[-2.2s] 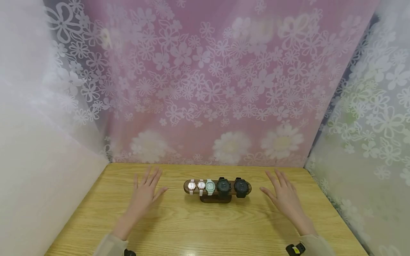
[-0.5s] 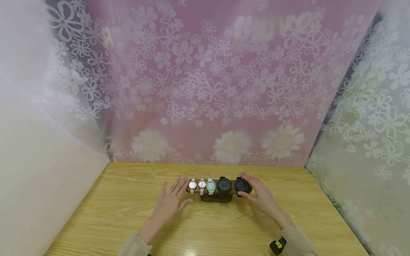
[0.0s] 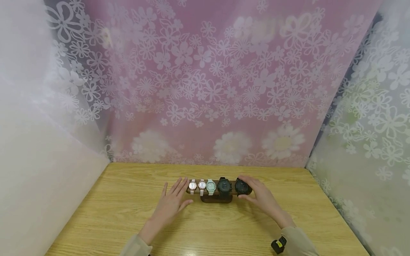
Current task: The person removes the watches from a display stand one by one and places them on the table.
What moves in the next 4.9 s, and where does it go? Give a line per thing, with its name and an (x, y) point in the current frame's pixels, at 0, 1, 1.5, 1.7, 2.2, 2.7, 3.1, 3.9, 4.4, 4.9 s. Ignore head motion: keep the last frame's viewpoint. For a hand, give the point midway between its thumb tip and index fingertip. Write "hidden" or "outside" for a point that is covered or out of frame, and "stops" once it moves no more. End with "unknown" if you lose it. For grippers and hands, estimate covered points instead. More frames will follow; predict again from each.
black digital watch: (242, 187) (257, 188) (262, 189) (265, 189) (275, 191) (284, 197) (281, 199) (276, 201) (277, 201) (280, 201)
right hand: (243, 186) (257, 188) (261, 187) (264, 188) (275, 190) (284, 196) (281, 198) (275, 200) (274, 199) (274, 195)

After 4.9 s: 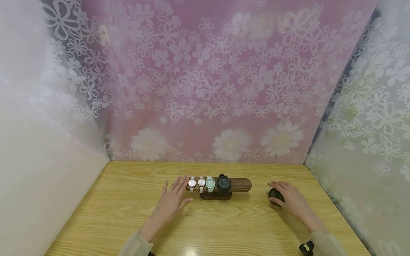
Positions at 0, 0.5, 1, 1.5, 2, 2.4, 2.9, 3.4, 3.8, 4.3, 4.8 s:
dark green digital watch: (224, 183) (224, 183) (224, 183) (224, 183) (224, 184) (226, 184) (233, 185) (240, 185) (244, 184) (248, 184) (258, 184)
right hand: (272, 191) (268, 184) (246, 179) (230, 181) (224, 184) (226, 184) (233, 184) (240, 183) (245, 183) (249, 184) (259, 183)

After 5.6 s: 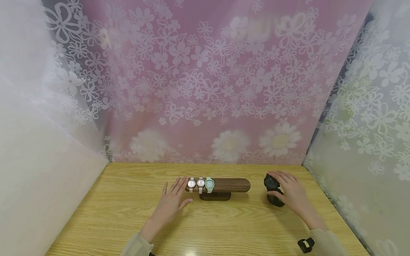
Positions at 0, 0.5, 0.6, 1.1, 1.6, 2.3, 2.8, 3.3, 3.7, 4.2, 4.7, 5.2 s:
dark green digital watch: (272, 183) (286, 183) (288, 184) (297, 189) (299, 195) (297, 198) (297, 197) (297, 197) (297, 197) (301, 198) stops
right hand: (271, 183) (284, 183) (287, 183) (297, 188) (300, 195) (297, 198) (296, 197) (296, 196) (296, 196) (294, 189) (283, 184) (265, 181)

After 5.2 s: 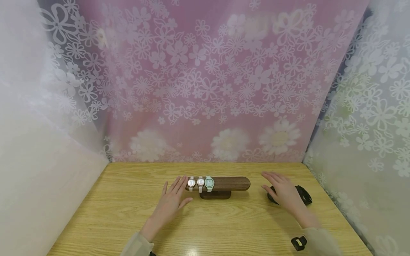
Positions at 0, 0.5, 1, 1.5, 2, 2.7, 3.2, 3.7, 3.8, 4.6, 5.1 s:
small watch with pale strap: (192, 183) (192, 183) (192, 183) (192, 183) (192, 183) (192, 183) (190, 182) (183, 181) (181, 181) (163, 181) (153, 190)
right hand: (265, 179) (247, 184) (233, 189) stops

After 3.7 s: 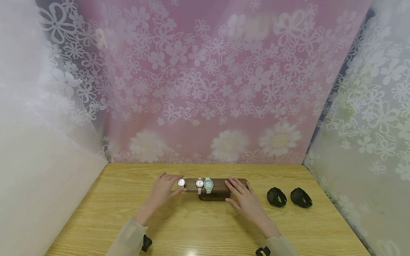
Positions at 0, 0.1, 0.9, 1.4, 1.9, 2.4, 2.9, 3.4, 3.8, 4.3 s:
small watch with pale strap: (181, 183) (180, 183) (162, 182) (151, 191) (150, 195) (153, 197) (154, 198) (153, 199) (148, 199) (148, 199)
left hand: (190, 182) (188, 182) (170, 181) (158, 190) (157, 194) (161, 197) (161, 199) (162, 200) (161, 191) (167, 185)

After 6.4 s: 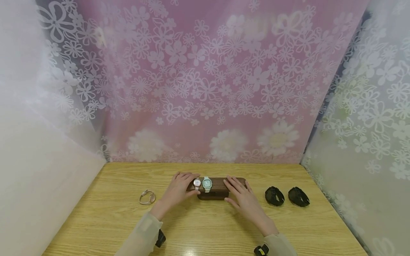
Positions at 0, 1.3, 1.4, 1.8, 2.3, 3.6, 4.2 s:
small watch with pink strap: (197, 183) (178, 181) (175, 180) (171, 179) (166, 179) (127, 184) (127, 193)
left hand: (204, 183) (186, 181) (184, 180) (179, 179) (174, 179) (136, 183) (135, 193)

